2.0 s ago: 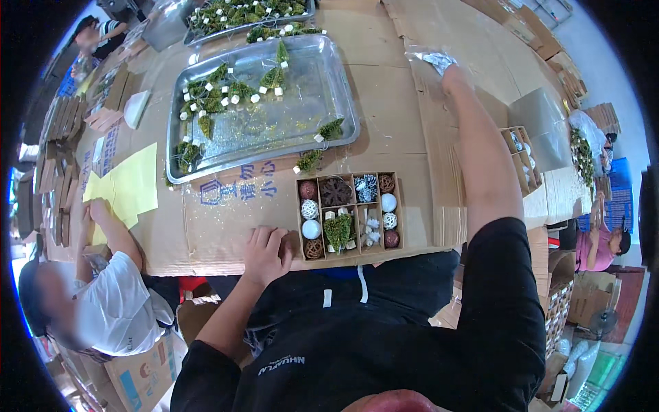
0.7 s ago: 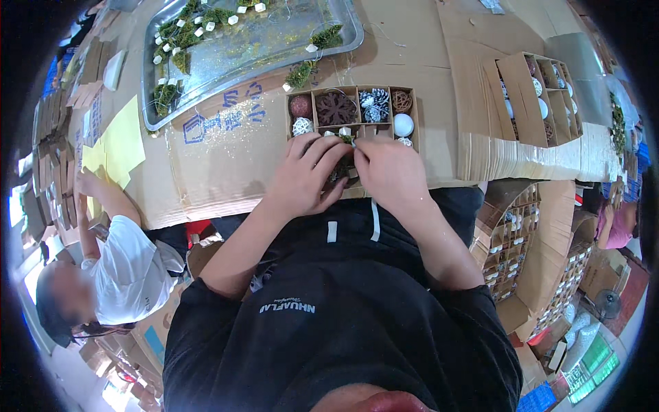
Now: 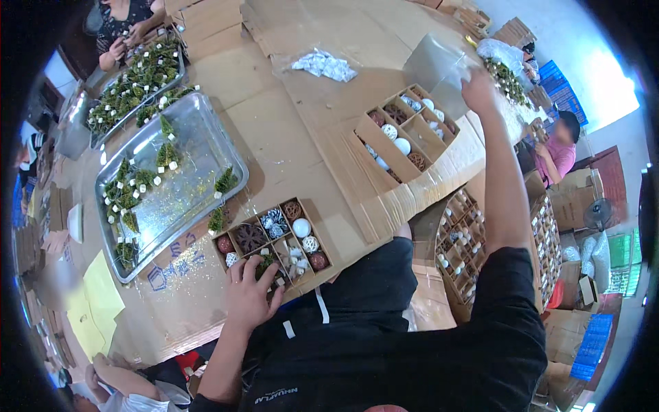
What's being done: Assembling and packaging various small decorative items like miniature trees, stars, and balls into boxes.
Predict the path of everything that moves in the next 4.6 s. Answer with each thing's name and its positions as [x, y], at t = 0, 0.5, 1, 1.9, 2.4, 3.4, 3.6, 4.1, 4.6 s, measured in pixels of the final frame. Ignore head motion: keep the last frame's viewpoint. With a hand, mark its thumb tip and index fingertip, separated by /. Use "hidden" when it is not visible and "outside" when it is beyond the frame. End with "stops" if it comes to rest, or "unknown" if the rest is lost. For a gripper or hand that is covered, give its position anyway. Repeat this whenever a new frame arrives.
divided cardboard ornament box: [272, 250] [272, 250] [272, 250] [244, 293] [97, 278] [96, 291] stops
clear plastic lid: [449, 70] [466, 31] [276, 254] [237, 296] [96, 279] [95, 292] stops
divided cardboard ornament box: [412, 131] [412, 131] [412, 131] [412, 131] [412, 131] [302, 240] [283, 255] stops
miniature green tree: [226, 182] [226, 182] [226, 182] [226, 182] [226, 182] [226, 182] [226, 182] [222, 185] [252, 243]
miniature green tree: [216, 219] [216, 219] [216, 219] [216, 219] [216, 219] [216, 219] [216, 219] [216, 219] [235, 241]
left hand: [279, 289]/[274, 266] [276, 295]/[262, 266] [236, 271]/[212, 251] [198, 295]/[205, 296] [99, 314]/[102, 302] [206, 306]/[192, 295] [211, 305]/[197, 293] [213, 304]/[200, 292] [223, 269]/[208, 248]
right hand: [462, 80]/[464, 69] [474, 53]/[484, 50] [321, 210]/[329, 192] [276, 241]/[274, 240] [302, 208]/[306, 182] [339, 274]/[323, 271] [300, 287]/[295, 278] [233, 200]/[226, 193] [241, 210]/[239, 208]

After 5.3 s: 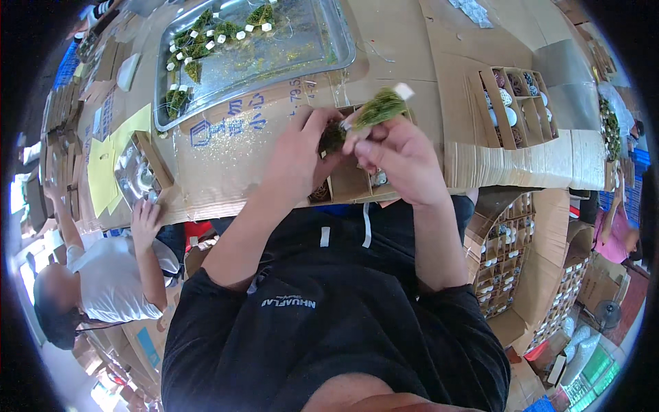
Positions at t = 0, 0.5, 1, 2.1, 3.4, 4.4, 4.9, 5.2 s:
miniature green tree: [381, 107] [441, 142] [362, 123] [386, 175] hidden [345, 176] stops
miniature green tree: [333, 137] [336, 133] [318, 131] [377, 177] hidden [335, 178] stops
pair of miniature green trees: [178, 101] [178, 101] [178, 101] [178, 101] [178, 101] [173, 91] [177, 76] [320, 126]
miniature green tree: hidden hidden hidden hidden hidden hidden [172, 128] [292, 176]
left hand: [340, 149]/[337, 118] [348, 142]/[342, 135] [302, 125]/[316, 109] [403, 186]/[407, 158] [355, 205]/[357, 176] [162, 104]/[161, 101] [155, 94]/[165, 93] [285, 118]/[294, 123]
right hand: [362, 144]/[352, 120] [409, 162]/[407, 130] [392, 142]/[400, 110] [401, 156]/[378, 113] [349, 158]/[344, 152] [454, 153]/[452, 149] [387, 152]/[389, 136] [292, 143]/[301, 106]

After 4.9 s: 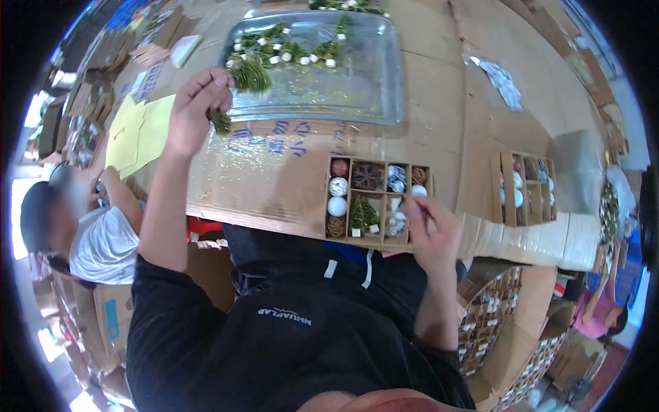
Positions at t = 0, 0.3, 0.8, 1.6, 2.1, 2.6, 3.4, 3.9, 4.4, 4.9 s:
pair of miniature green trees: [248, 75] [369, 174] [409, 185] [387, 199] [367, 198] [363, 195] [368, 190] [374, 210] [375, 212] [380, 202]
miniature green tree: [220, 122] [321, 206] [287, 80] [300, 57] stops
left hand: [221, 83]/[231, 87] [337, 155]/[343, 162] [332, 106]/[294, 62] [374, 213]/[389, 165] [366, 208]/[371, 185] [351, 174]/[370, 190] [371, 196]/[373, 197] [377, 219]/[374, 227] [374, 227]/[369, 233] [371, 195]/[376, 209]
right hand: [410, 208]/[415, 194] [339, 179]/[351, 147] [388, 172]/[388, 153] [378, 195]/[385, 167] [378, 189]/[379, 184] [380, 201]/[379, 200] [382, 205]/[384, 203] [400, 189]/[391, 193] [402, 186]/[393, 188] [385, 213]/[384, 207]

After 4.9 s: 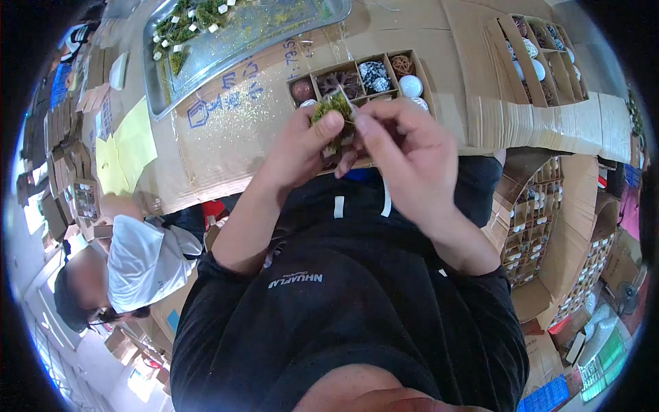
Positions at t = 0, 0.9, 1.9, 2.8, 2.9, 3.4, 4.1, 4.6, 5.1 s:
pair of miniature green trees: [333, 115] [358, 163] [354, 118] [339, 123] stops
small white packet: hidden hidden hidden hidden hidden hidden [381, 101] [365, 113] [365, 115]
left hand: [331, 110]/[356, 123] [353, 147]/[369, 130] [343, 164]/[368, 127] [282, 154]/[258, 133] [297, 146]/[278, 124] [296, 144]/[287, 128] [275, 146]/[265, 128] [272, 148]/[261, 131] [350, 152]/[356, 117]
right hand: [360, 124]/[356, 117] [359, 164]/[359, 186] [536, 85]/[556, 75] outside outside outside [378, 110]/[391, 98] [369, 120]/[380, 124] [376, 116]/[381, 112]

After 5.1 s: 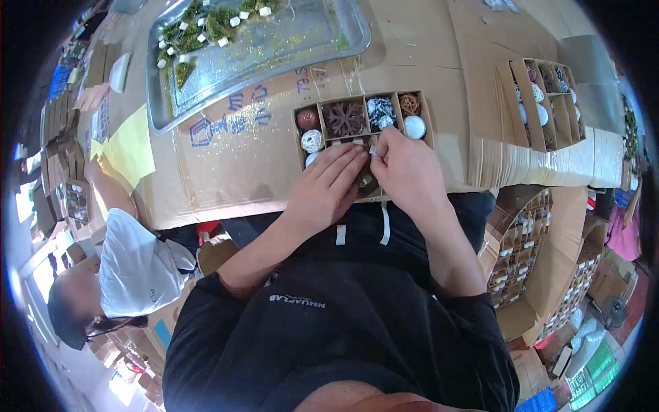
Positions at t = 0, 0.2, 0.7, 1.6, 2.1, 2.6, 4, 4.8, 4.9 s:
divided cardboard ornament box: [364, 146] [364, 146] [364, 146] [364, 146] [357, 149] [362, 167] [279, 160] [113, 147] [100, 159]
pair of miniature green trees: [350, 162] [350, 162] [350, 162] [350, 162] [350, 162] [346, 182] [278, 161] hidden hidden
clear plastic lid: hidden hidden [602, 80] [413, 196] [364, 170] [360, 188] [256, 185] [109, 149] [97, 161]
left hand: [355, 187]/[364, 154] [354, 194]/[357, 159] [364, 197]/[370, 156] [316, 188]/[304, 124] [306, 160]/[283, 141] [307, 191]/[300, 172] [234, 159]/[251, 148] [123, 141]/[138, 136] [119, 145]/[128, 151]
right hand: [383, 153]/[388, 149] [376, 154]/[382, 147] [608, 105]/[613, 94] [471, 136]/[473, 112] [407, 129]/[423, 120] [415, 172]/[429, 150] [419, 136]/[415, 102] unknown

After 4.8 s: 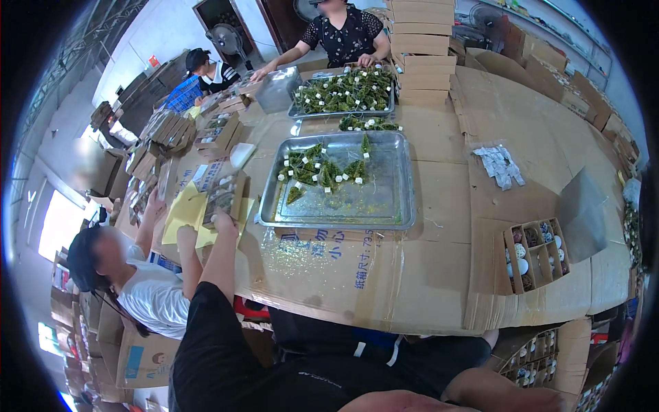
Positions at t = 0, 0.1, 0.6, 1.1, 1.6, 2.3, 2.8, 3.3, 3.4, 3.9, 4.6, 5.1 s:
divided cardboard ornament box: [223, 200] [210, 198] [250, 197] [250, 197] [250, 197] hidden hidden hidden hidden hidden hidden hidden
clear plastic lid: [221, 199] [208, 197] [249, 195] [249, 195] [249, 195] hidden hidden hidden hidden hidden hidden hidden
divided cardboard ornament box: [537, 253] [537, 253] [537, 253] [537, 253] [537, 253] [537, 253] [537, 253] [537, 248] [514, 249] [411, 286] stops
left hand: [227, 202]/[237, 208] [223, 202]/[224, 212] [283, 268]/[273, 251] [298, 274]/[293, 255] [299, 276]/[293, 256] [319, 280]/[307, 259] [303, 276]/[293, 257] [310, 280]/[299, 259] [309, 281]/[298, 260] [313, 290]/[306, 271] [318, 293]/[316, 276] [316, 291]/[314, 274]

